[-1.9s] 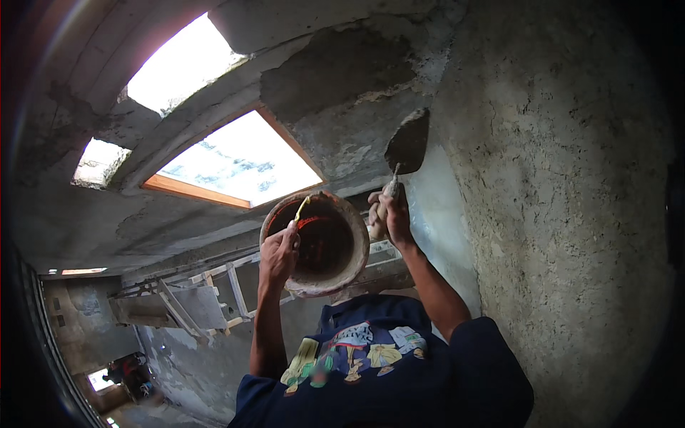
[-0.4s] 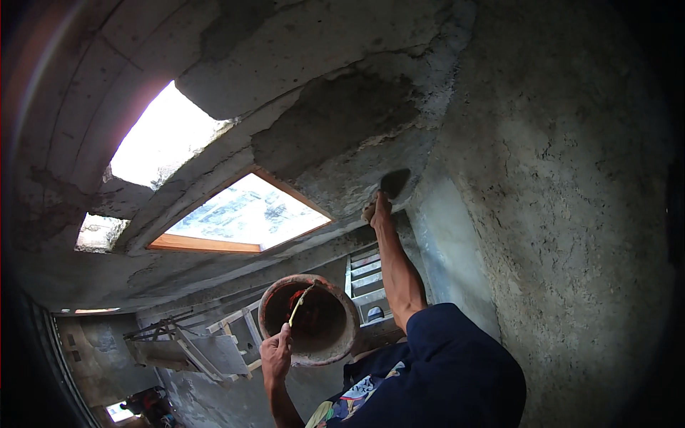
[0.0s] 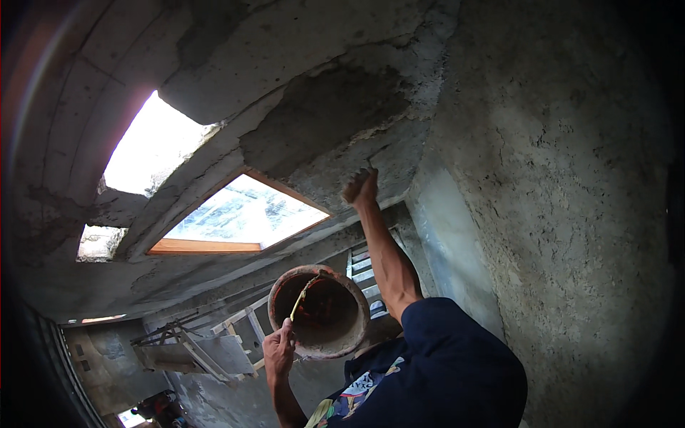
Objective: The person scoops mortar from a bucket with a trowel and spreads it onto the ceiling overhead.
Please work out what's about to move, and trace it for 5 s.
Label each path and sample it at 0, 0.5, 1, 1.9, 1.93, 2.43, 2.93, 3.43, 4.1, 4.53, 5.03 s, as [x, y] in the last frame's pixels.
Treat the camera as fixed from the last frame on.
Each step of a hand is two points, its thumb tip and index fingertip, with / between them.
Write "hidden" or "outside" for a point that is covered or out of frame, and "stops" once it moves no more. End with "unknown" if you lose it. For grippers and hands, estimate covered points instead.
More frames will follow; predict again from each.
mortar-crusted orange bucket with yellow handle: [319, 311] [323, 310] [317, 308] [326, 309] [325, 309] [322, 305] [328, 306] [329, 304] [329, 308] [334, 316] [333, 331]
steel trowel with wooden handle: [368, 168] [350, 133] [345, 135] [344, 128] [345, 128] [347, 145] [344, 129] [356, 133] [362, 164] [427, 283] [370, 293]
left hand: [286, 320]/[292, 345] [295, 319]/[296, 345] [291, 318]/[294, 344] [301, 317]/[301, 343] [301, 317]/[301, 343] [299, 317]/[299, 343] [305, 316]/[306, 341] [308, 314]/[307, 340] [311, 313]/[310, 337] [309, 305]/[318, 328] [310, 310]/[318, 332]
right hand: [373, 165]/[360, 170] [337, 129]/[328, 132] [333, 137]/[328, 142] [332, 130]/[325, 135] [330, 130]/[324, 136] [339, 145]/[334, 146] [329, 134]/[322, 139] [346, 135]/[338, 142] [360, 178]/[361, 185] [458, 304]/[461, 281] [372, 298]/[374, 295]

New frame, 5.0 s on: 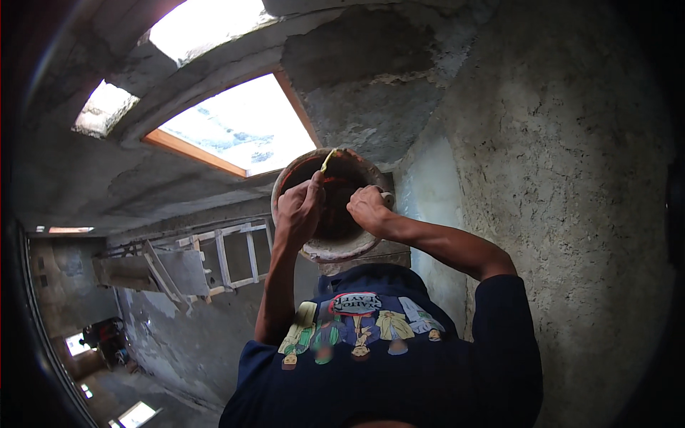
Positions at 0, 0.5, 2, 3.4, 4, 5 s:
mortar-crusted orange bucket with yellow handle: [332, 204] [328, 204] [306, 202] [321, 194] [305, 200] [318, 191]
steel trowel with wooden handle: [362, 203] [367, 199] [328, 221] [437, 132] [399, 111] [372, 83]
left hand: [318, 175]/[315, 204] [328, 168]/[326, 191] [277, 167]/[286, 194] [313, 191]/[291, 214] [293, 195]/[279, 223] [300, 191]/[286, 218]
right hand: [362, 208]/[364, 207] [368, 211]/[370, 210] [355, 234]/[362, 215] [414, 105]/[419, 116] [390, 111]/[386, 109] [361, 82]/[361, 85]

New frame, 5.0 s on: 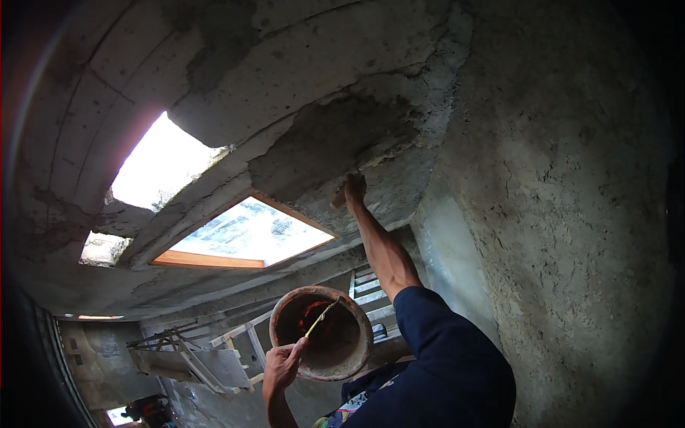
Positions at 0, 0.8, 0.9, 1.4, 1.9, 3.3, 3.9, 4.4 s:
mortar-crusted orange bucket with yellow handle: [321, 333] [322, 330] [323, 331] [322, 333] [322, 332] [330, 371] [341, 385] [321, 377]
steel trowel with wooden handle: [359, 169] [364, 153] [361, 152] [379, 154] [362, 172] [378, 324] [401, 346] [357, 350]
left hand: [303, 339]/[297, 361] [304, 338]/[296, 362] [306, 338]/[297, 362] [307, 339]/[300, 362] [308, 336]/[300, 359] [317, 340]/[326, 349] [358, 359]/[362, 366] [305, 351]/[319, 371]
right hand: [347, 173]/[349, 173] [346, 155]/[347, 154] [342, 158]/[344, 156] [367, 155]/[358, 157] [359, 177]/[358, 182] [374, 332]/[376, 327] [388, 348]/[389, 348] [384, 358]/[378, 339]

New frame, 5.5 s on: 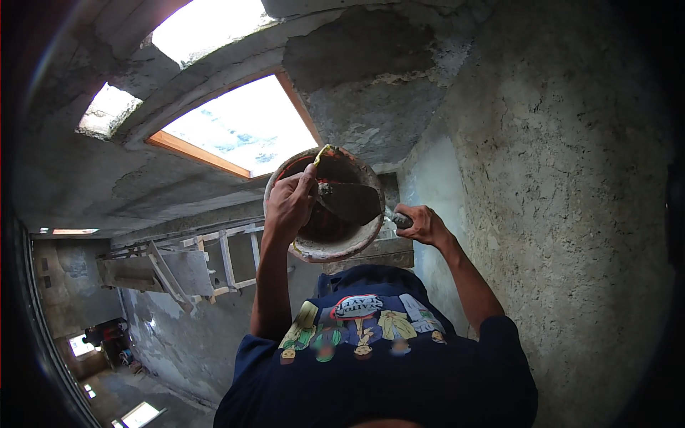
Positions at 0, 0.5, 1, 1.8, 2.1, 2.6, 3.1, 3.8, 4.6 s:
mortar-crusted orange bucket with yellow handle: [324, 204] [326, 202] [323, 195] [306, 195] [317, 186] [333, 184] [332, 201] [338, 215] [334, 223]
steel trowel with wooden handle: [369, 208] [385, 190] [443, 145] [399, 123] [406, 117] [409, 153] [375, 204] [376, 194] [383, 230]
left hand: [307, 166]/[310, 195] [307, 169]/[309, 199] [307, 183]/[295, 213] [278, 194]/[278, 219] [289, 187]/[288, 214] [313, 177]/[310, 204] [316, 171]/[326, 195] [349, 172]/[347, 189] [367, 183]/[365, 212]
right hand: [398, 232]/[399, 213] [401, 231]/[397, 212] [425, 135]/[421, 138] [390, 121]/[386, 127] [395, 117]/[395, 121] [421, 178]/[427, 171] [379, 205]/[379, 198] [372, 214]/[372, 208] [382, 231]/[380, 225]

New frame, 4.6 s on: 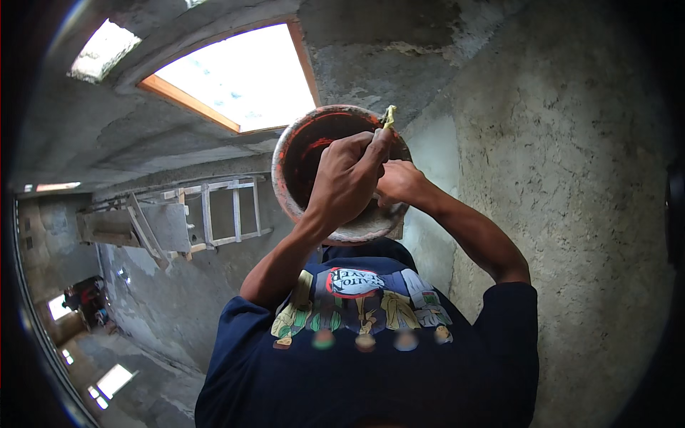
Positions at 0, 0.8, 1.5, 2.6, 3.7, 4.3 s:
mortar-crusted orange bucket with yellow handle: [341, 174] [365, 151] [339, 150] [336, 141] [318, 141] [338, 139]
steel trowel with wooden handle: [381, 195] [344, 169] [351, 171] [452, 103] [419, 73] [428, 128]
left hand: [386, 135]/[377, 168] [330, 104]/[338, 140] [291, 99]/[297, 121] [305, 107]/[308, 132] [277, 127]/[279, 148] [309, 125]/[306, 147]
right hand: [381, 196]/[379, 189] [350, 180]/[358, 172] [391, 198]/[388, 179] [428, 116]/[430, 115] [409, 68]/[405, 74] [429, 157]/[438, 148]

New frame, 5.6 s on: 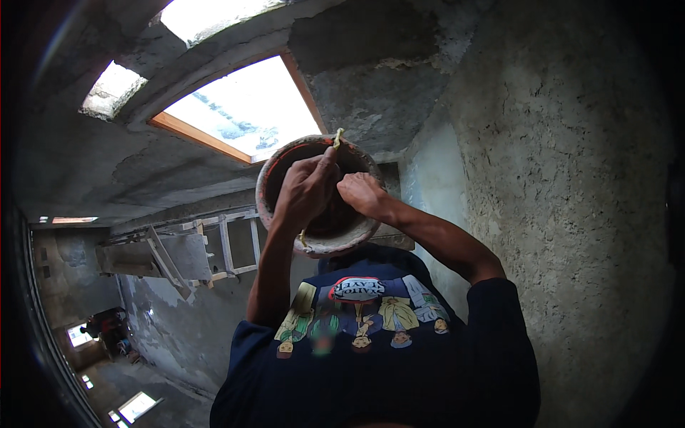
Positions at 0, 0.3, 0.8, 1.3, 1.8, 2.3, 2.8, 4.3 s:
mortar-crusted orange bucket with yellow handle: [320, 195] [306, 200] [312, 192] [323, 168] [339, 180] [331, 178] [323, 177] [309, 169]
steel trowel with wooden handle: [344, 194] [325, 195] [324, 205] [346, 193] [371, 199] [379, 200] [422, 112] [403, 84]
left hand: [330, 148]/[331, 182] [312, 146]/[313, 183] [300, 139]/[295, 174] [289, 132]/[287, 162] [325, 139]/[326, 168] [322, 140]/[319, 168] [300, 144]/[296, 172] [274, 160]/[279, 181]
right hand: [346, 191]/[348, 193] [331, 195]/[335, 194] [331, 215]/[335, 205] [381, 215]/[382, 204] [400, 225]/[405, 208] [408, 224]/[412, 216] [412, 145]/[403, 139] [393, 92]/[391, 94]

